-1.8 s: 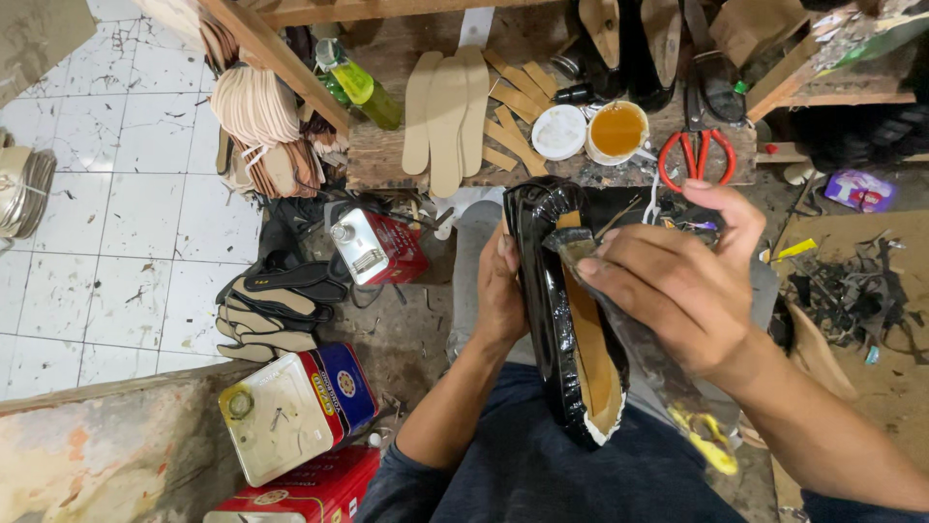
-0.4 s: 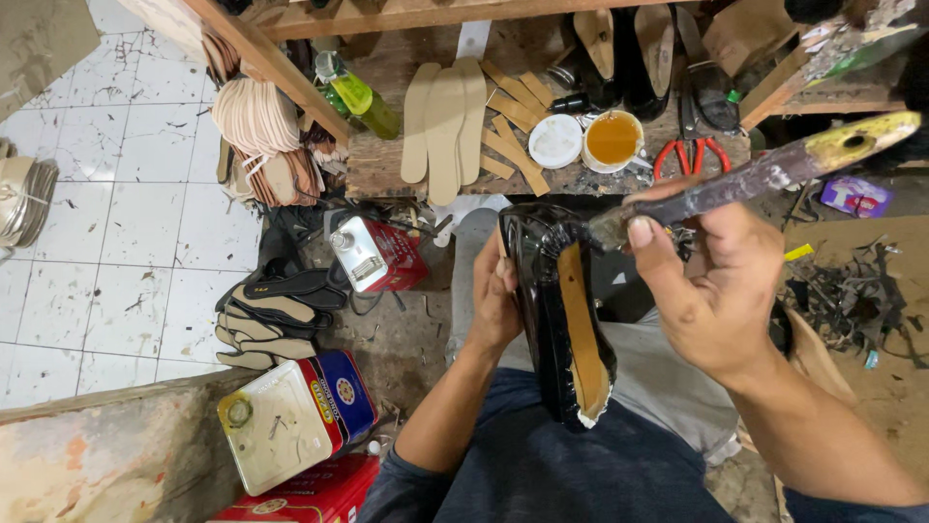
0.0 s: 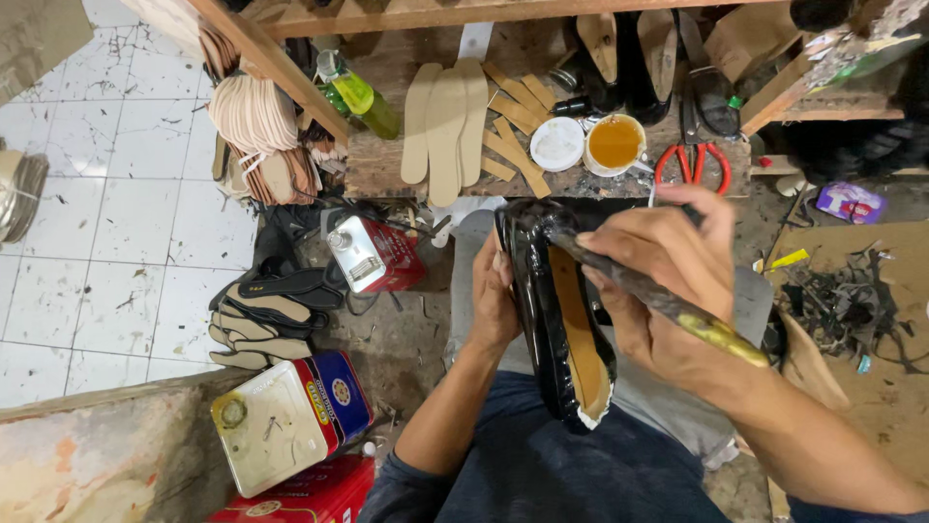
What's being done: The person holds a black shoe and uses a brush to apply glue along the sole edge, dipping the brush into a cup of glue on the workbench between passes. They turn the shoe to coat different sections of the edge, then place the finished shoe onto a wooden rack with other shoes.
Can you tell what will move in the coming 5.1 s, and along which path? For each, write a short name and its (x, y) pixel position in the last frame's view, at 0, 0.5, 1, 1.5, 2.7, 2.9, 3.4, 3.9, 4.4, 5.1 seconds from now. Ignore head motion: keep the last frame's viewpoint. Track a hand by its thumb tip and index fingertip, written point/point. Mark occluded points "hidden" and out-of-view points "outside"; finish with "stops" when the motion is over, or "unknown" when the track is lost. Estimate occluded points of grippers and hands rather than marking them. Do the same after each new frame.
glossy black pointed shoe: (557, 314) (526, 309) (479, 306) (524, 295) (540, 289) (537, 289) (530, 283) (505, 256) (531, 260) (536, 268)
glue brush with yellow-tipped handle: (656, 298) (637, 129) (637, 135) (680, 204) (639, 285) (629, 314) (656, 235) (588, 328) (641, 249) (633, 335)
left hand: (496, 262)/(532, 222) (463, 280)/(489, 263) (430, 285)/(485, 268) (481, 268)/(525, 235) (495, 272)/(521, 230) (496, 263)/(519, 230) (482, 267)/(512, 237) (459, 230)/(516, 226) (484, 240)/(507, 215) (495, 238)/(512, 208)
right hand: (593, 262)/(598, 238) (626, 149)/(636, 136) (633, 153)/(651, 141) (609, 215)/(613, 191) (601, 242)/(589, 231) (595, 265)/(578, 256) (587, 245)/(583, 230) (568, 313)/(533, 310) (578, 251)/(576, 234) (571, 314)/(570, 291)

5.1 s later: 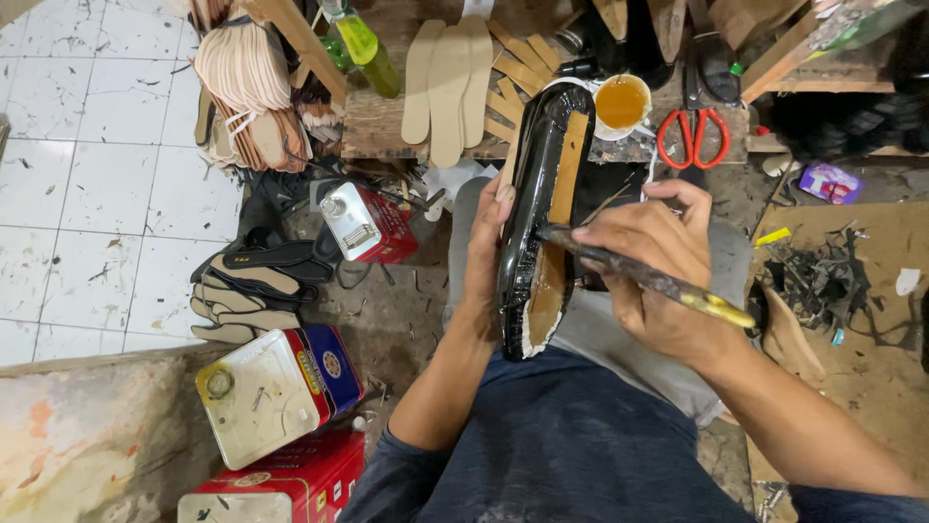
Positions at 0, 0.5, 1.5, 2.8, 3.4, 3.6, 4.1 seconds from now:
glossy black pointed shoe: (544, 221) (552, 241) (687, 234) outside outside stops
glossy black round-toed shoe: outside outside outside outside outside outside (745, 137)
glue brush with yellow-tipped handle: (646, 278) (600, 354) (742, 176) (721, 274) (747, 281) (775, 285) (832, 313)
left hand: (503, 191)/(518, 166) (513, 205)/(531, 175) (582, 277)/(572, 216) outside outside outside (618, 126)/(628, 127)
right hand: (585, 257)/(583, 237) (574, 311)/(560, 292) (709, 154)/(692, 158) (698, 259)/(689, 251) (724, 267)/(721, 249) (756, 272)/(755, 249) (756, 292)/(886, 278)

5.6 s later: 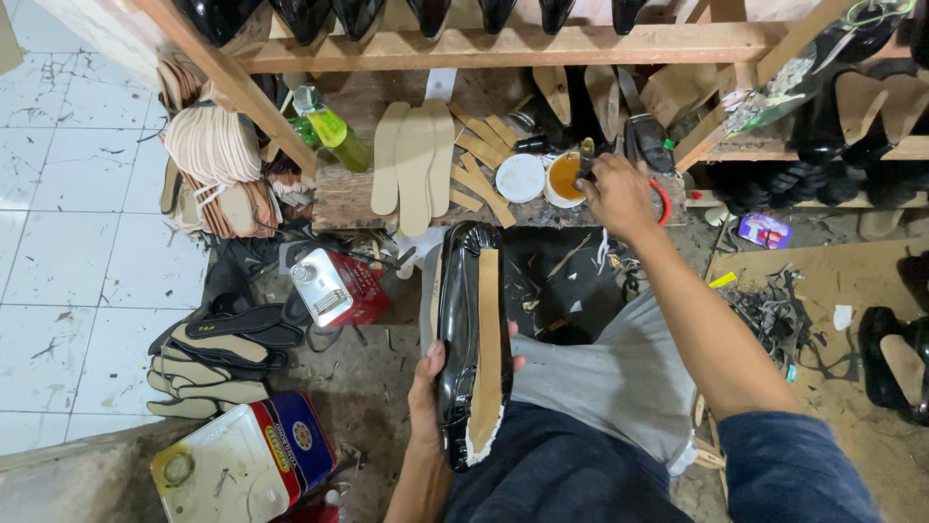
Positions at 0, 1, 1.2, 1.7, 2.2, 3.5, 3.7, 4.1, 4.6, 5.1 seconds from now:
glossy black round-toed shoe: (473, 343) (511, 289) (532, 277) (539, 280) (543, 280) (527, 268) (527, 265) (527, 260) (523, 260) (517, 258)
glue brush with yellow-tipped handle: (585, 161) (694, 160) (676, 242) (676, 251) (669, 259) (639, 336) (620, 384) (623, 392) (613, 424) (607, 393)
left hand: (432, 345)/(484, 311) (470, 274)/(522, 258) (490, 268)/(558, 258) (498, 276)/(557, 262) (497, 276)/(559, 260) (485, 267)/(537, 263) (482, 267)/(550, 253) (483, 262)/(552, 247) (481, 261)/(545, 246) (480, 253)/(545, 247)
right hand: (578, 185)/(591, 172) (637, 188)/(635, 175) (602, 238)/(610, 214) (604, 248)/(611, 220) (593, 244)/(604, 220) (585, 301)/(583, 277) (574, 349)/(565, 306) (573, 348)/(561, 317) (566, 369)/(552, 341) (564, 369)/(545, 337)

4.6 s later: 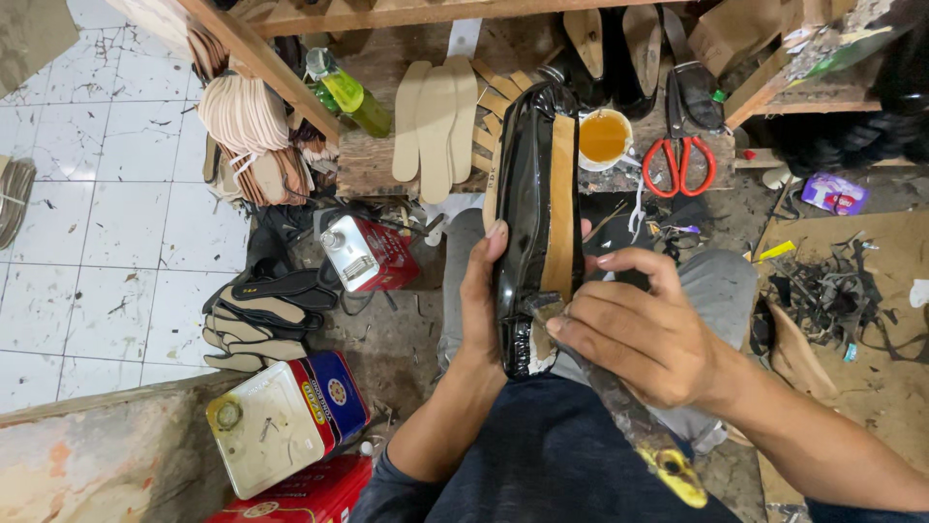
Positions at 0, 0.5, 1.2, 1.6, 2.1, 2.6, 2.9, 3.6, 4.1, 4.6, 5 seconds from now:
glossy black round-toed shoe: (539, 230) (533, 227) (543, 233) (531, 233) (505, 266) (518, 246) (547, 207) (568, 203) (571, 205) (573, 209) (577, 210)
glue brush with yellow-tipped handle: (621, 402) (617, 371) (658, 208) (625, 265) (621, 120) (637, 122) (711, 208) (673, 282) (670, 302) (670, 335) (659, 339)
left hand: (493, 230)/(564, 215) (494, 222)/(565, 215) (500, 233)/(551, 225) (494, 225)/(526, 225) (460, 278)/(472, 227) (472, 255)/(494, 207) (503, 224)/(520, 164) (521, 212)/(537, 156) (524, 209)/(548, 156) (529, 209)/(554, 159) (533, 207)/(557, 161)
right hand: (575, 344)/(560, 316) (574, 344)/(555, 311) (595, 261)/(590, 241) (574, 306)/(565, 292) (614, 147)/(627, 134) (624, 151)/(641, 139) (631, 226)/(636, 211) (595, 265)/(599, 237) (600, 265)/(599, 247) (609, 292)/(595, 271) (602, 297)/(587, 274)

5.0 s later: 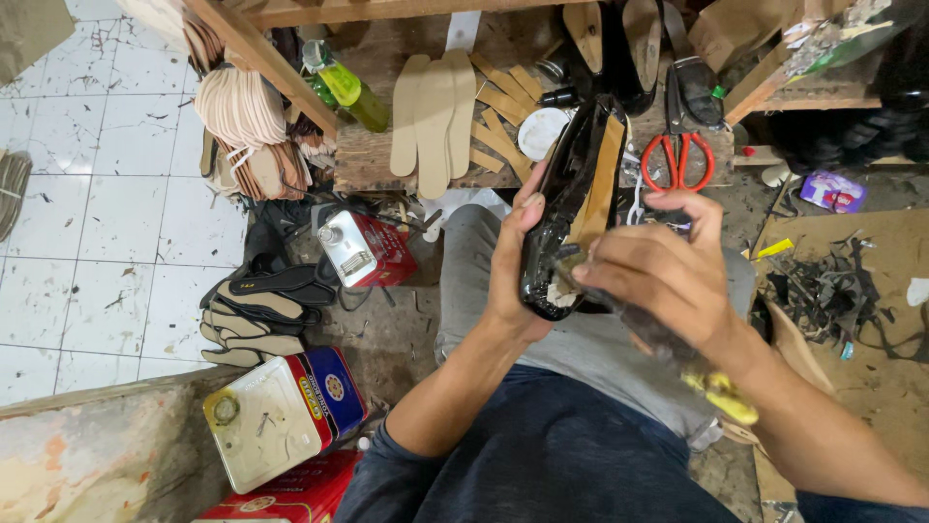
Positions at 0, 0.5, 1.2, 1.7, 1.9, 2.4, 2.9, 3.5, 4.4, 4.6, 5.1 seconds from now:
glossy black round-toed shoe: (575, 206) (577, 211) (580, 213) (583, 221) (585, 221) (588, 227) (589, 226) (592, 231) (630, 252) (572, 226) (595, 268)
glue brush with yellow-tipped handle: (656, 336) (661, 339) (651, 361) (654, 358) (650, 364) (653, 364) (646, 364) (652, 361) (898, 189) (830, 245) (773, 358)
left hand: (531, 203)/(556, 157) (535, 201)/(565, 161) (538, 202)/(562, 166) (536, 205)/(567, 184) (539, 201)/(572, 185) (541, 203)/(576, 190) (539, 201)/(575, 195) (542, 202)/(583, 203) (592, 305)/(582, 240) (471, 250)/(514, 176) (542, 288)/(566, 189)
right hand: (599, 293)/(584, 270) (601, 295)/(589, 276) (599, 310)/(581, 294) (597, 308)/(582, 293) (604, 315)/(579, 297) (604, 318)/(578, 297) (603, 318)/(576, 301) (604, 316)/(579, 299) (869, 199)/(877, 158) (791, 251)/(815, 196) (675, 270)/(706, 249)

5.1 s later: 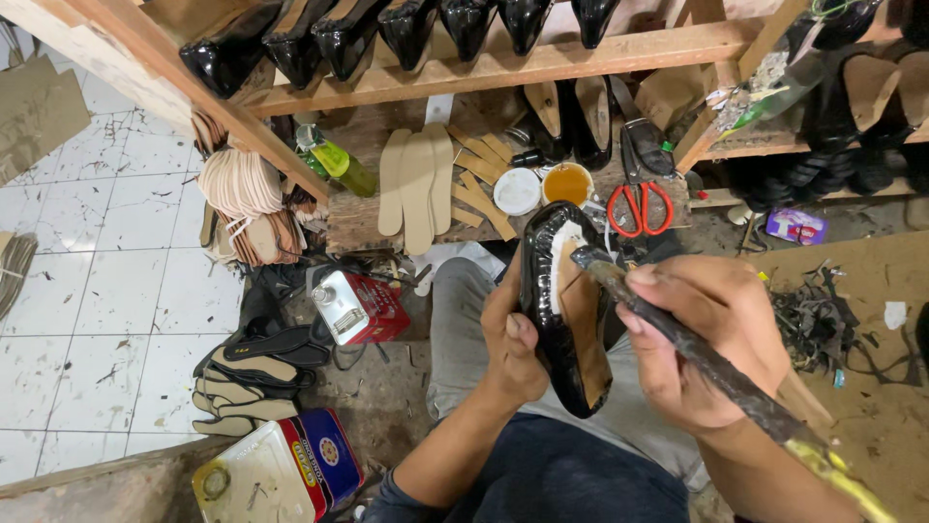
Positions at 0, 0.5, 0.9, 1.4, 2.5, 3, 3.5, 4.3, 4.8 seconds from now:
glossy black round-toed shoe: (566, 308) (564, 314) (569, 316) (567, 317) (563, 322) (557, 323) (556, 325) (558, 330) (536, 319)
glue brush with yellow-tipped handle: (726, 378) (684, 387) (673, 378) (661, 387) (635, 386) (626, 398) (625, 377) (667, 338) (603, 401)
left hand: (516, 328)/(535, 237) (524, 332)/(537, 239) (534, 334)/(542, 238) (527, 326)/(540, 236) (517, 306)/(541, 238) (508, 298)/(537, 235) (508, 302)/(527, 236) (508, 311)/(537, 246) (470, 330)/(522, 262)
right hand: (632, 303)/(653, 283) (605, 285)/(623, 268) (611, 293)/(615, 265) (615, 300)/(603, 275) (591, 312)/(581, 294) (586, 327)/(568, 312) (579, 327)/(566, 310) (583, 279)/(592, 261) (565, 354)/(563, 320)

